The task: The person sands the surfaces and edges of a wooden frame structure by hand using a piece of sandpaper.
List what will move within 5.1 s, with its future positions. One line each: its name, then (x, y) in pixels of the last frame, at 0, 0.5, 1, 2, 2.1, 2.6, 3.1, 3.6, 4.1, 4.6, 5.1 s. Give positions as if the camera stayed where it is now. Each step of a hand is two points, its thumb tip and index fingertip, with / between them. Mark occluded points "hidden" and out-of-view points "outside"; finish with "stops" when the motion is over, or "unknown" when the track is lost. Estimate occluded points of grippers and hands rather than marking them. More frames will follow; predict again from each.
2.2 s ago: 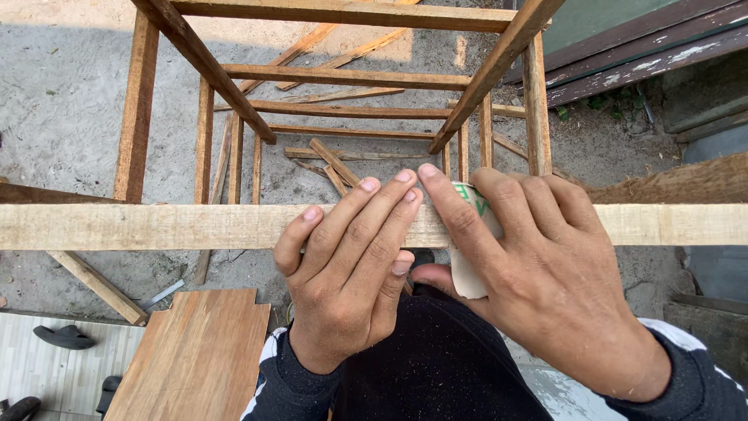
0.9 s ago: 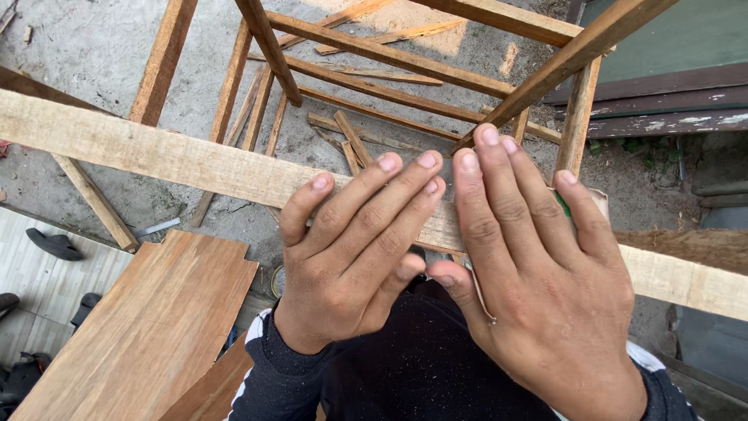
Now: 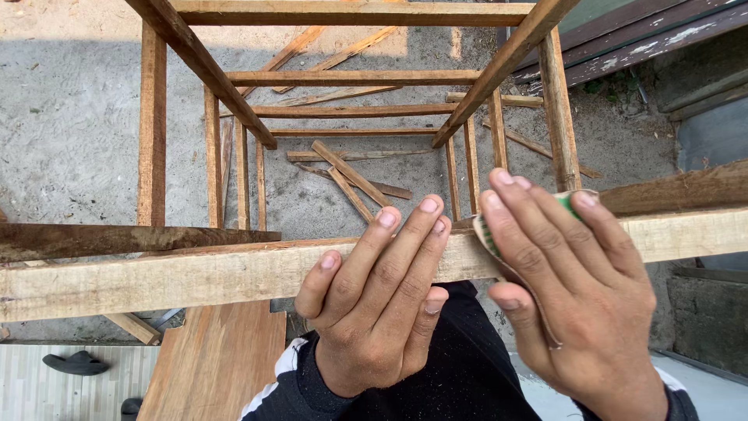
folded sandpaper with green-printed backing: (538, 246) (661, 240) (631, 242) (549, 250) (594, 254) (622, 254) (631, 264) (531, 319) (522, 312) (601, 289) (592, 265)
left hand: (440, 295)/(439, 222) (432, 347)/(443, 260) (464, 323)/(468, 239) (411, 311)/(425, 248) (415, 314)/(426, 250) (427, 311)/(433, 247) (427, 345)/(414, 269) (397, 364)/(401, 302) (424, 350)/(411, 280) (440, 364)/(441, 266) (406, 337)/(407, 247)
right hand: (483, 280)/(486, 195) (599, 261)/(598, 179) (553, 261)/(562, 187) (485, 279)/(501, 203) (522, 270)/(533, 194) (546, 284)/(552, 196) (551, 289)/(551, 209) (498, 330)/(497, 266) (477, 351)/(474, 264) (546, 296)/(547, 232) (542, 275)/(541, 211)

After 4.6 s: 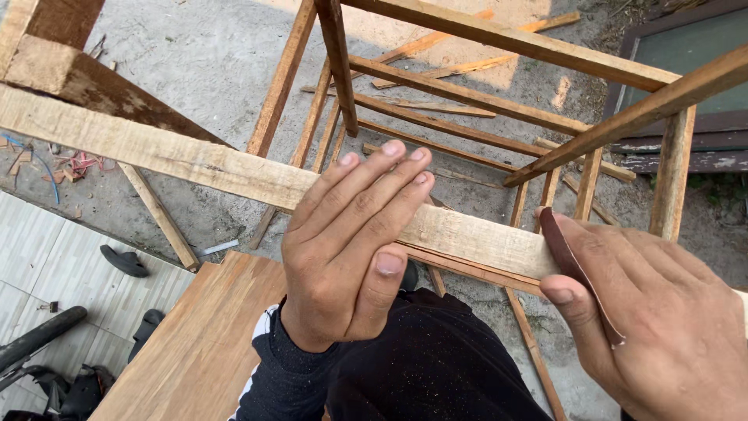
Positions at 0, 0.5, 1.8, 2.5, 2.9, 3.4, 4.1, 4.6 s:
folded sandpaper with green-printed backing: (590, 278) (587, 250) (431, 236) (402, 262) (307, 244) (253, 216) (251, 225) (248, 209)
left hand: (386, 240)/(424, 177) (367, 218)/(400, 157) (298, 185)/(337, 142) (269, 217)/(317, 172) (228, 229)/(254, 178) (197, 227)/(226, 179) (201, 229)/(229, 183) (149, 201)/(188, 158)
right hand: (530, 268)/(553, 212) (531, 245)/(553, 187) (371, 271)/(396, 179) (358, 292)/(385, 200) (267, 283)/(296, 202) (190, 237)/(256, 179) (191, 245)/(256, 189) (188, 222)/(261, 171)

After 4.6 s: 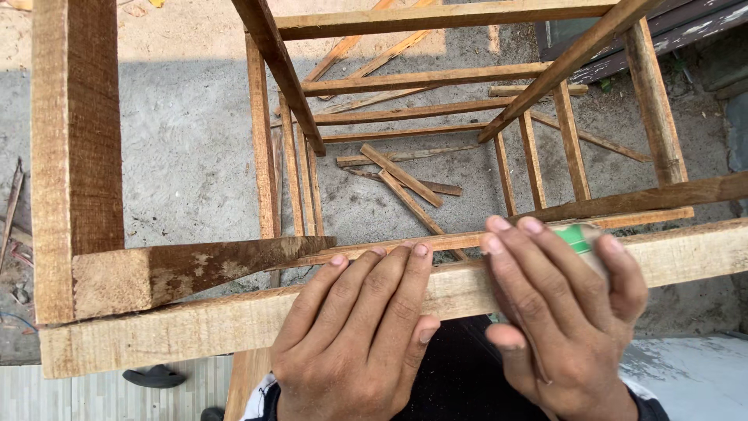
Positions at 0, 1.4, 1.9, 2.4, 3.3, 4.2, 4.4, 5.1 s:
folded sandpaper with green-printed backing: (549, 281) (548, 295) (542, 282) (444, 279) (459, 277) (466, 267) (414, 286) (458, 279)
left hand: (440, 315)/(422, 250) (414, 335)/(406, 269) (404, 368)/(383, 267) (346, 329)/(340, 246) (350, 342)/(347, 262) (362, 355)/(360, 260) (367, 362)/(362, 262) (364, 372)/(366, 274)
right hand: (498, 320)/(496, 234) (531, 319)/(521, 244) (502, 301)/(500, 232) (407, 302)/(441, 221) (421, 303)/(445, 218) (421, 295)/(444, 216) (378, 319)/(399, 235) (432, 297)/(445, 225)

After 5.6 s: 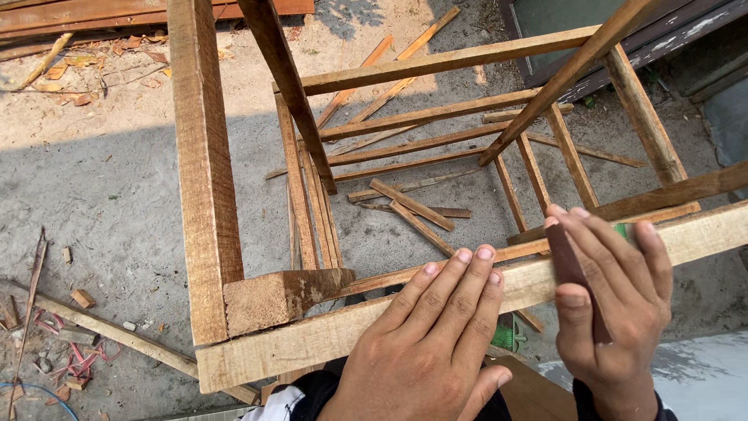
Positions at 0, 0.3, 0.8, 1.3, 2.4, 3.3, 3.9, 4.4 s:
folded sandpaper with green-printed backing: (584, 269) (580, 263) (544, 281) (529, 278) (574, 268) (571, 304) (539, 298) (512, 301)
left hand: (515, 386)/(491, 281) (516, 374)/(493, 278) (504, 363)/(477, 263) (501, 348)/(478, 262) (514, 382)/(471, 289) (548, 372)/(495, 290) (467, 395)/(428, 308) (445, 379)/(418, 306)
right hand: (563, 287)/(544, 230) (551, 281)/(528, 229) (525, 307)/(509, 244) (514, 301)/(503, 237) (538, 294)/(522, 232) (535, 355)/(516, 275) (496, 327)/(492, 257) (473, 334)/(477, 258)

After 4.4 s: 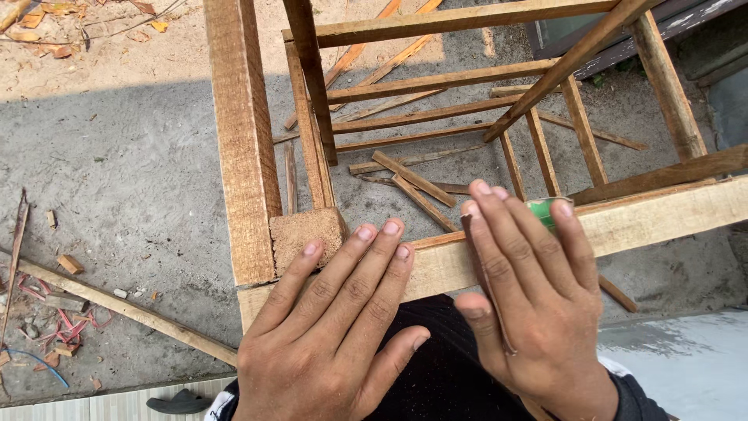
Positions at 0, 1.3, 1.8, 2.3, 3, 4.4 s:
folded sandpaper with green-printed backing: (517, 255) (469, 268) (410, 296) (430, 282) (453, 315) (410, 374)
left hand: (430, 336)/(407, 255) (323, 365)/(354, 259) (311, 379)/(354, 264) (280, 397)/(344, 277) (270, 388)/(343, 293) (335, 344)/(367, 326)
right hand: (467, 288)/(480, 206) (411, 289)/(444, 262) (336, 322)/(368, 296) (374, 310)/(409, 270) (387, 336)/(416, 305) (364, 384)/(365, 373)

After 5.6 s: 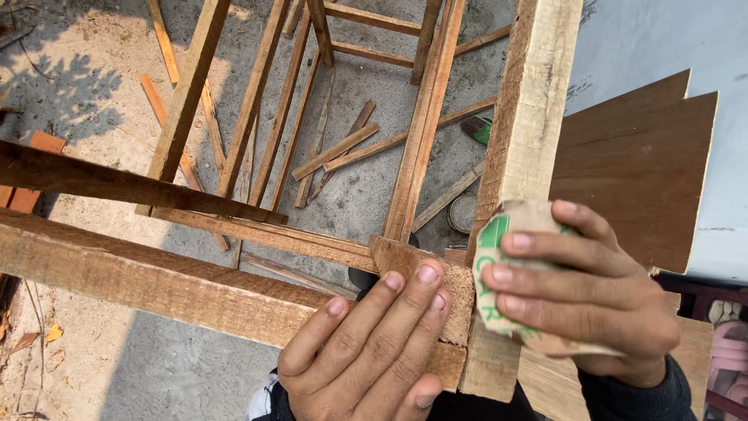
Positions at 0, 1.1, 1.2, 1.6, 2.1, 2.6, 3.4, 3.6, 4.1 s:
folded sandpaper with green-printed backing: (532, 275) (559, 330) (554, 322) (555, 342) (503, 368) (484, 351) (494, 353) (498, 363) (446, 273)
left hand: (433, 382)/(441, 294) (485, 376)/(470, 305) (469, 376)/(461, 304) (424, 370)/(424, 314) (390, 386)/(411, 316) (383, 387)/(403, 315) (366, 351)/(375, 301) (364, 345)/(374, 293) (323, 323)/(327, 248)
right hand: (517, 349)/(508, 319) (551, 385)/(542, 380) (541, 356)/(531, 342) (532, 389)/(516, 358) (453, 406)/(465, 357) (446, 415)/(436, 374) outside/(441, 377) (456, 419)/(441, 369) (403, 322)/(408, 260)

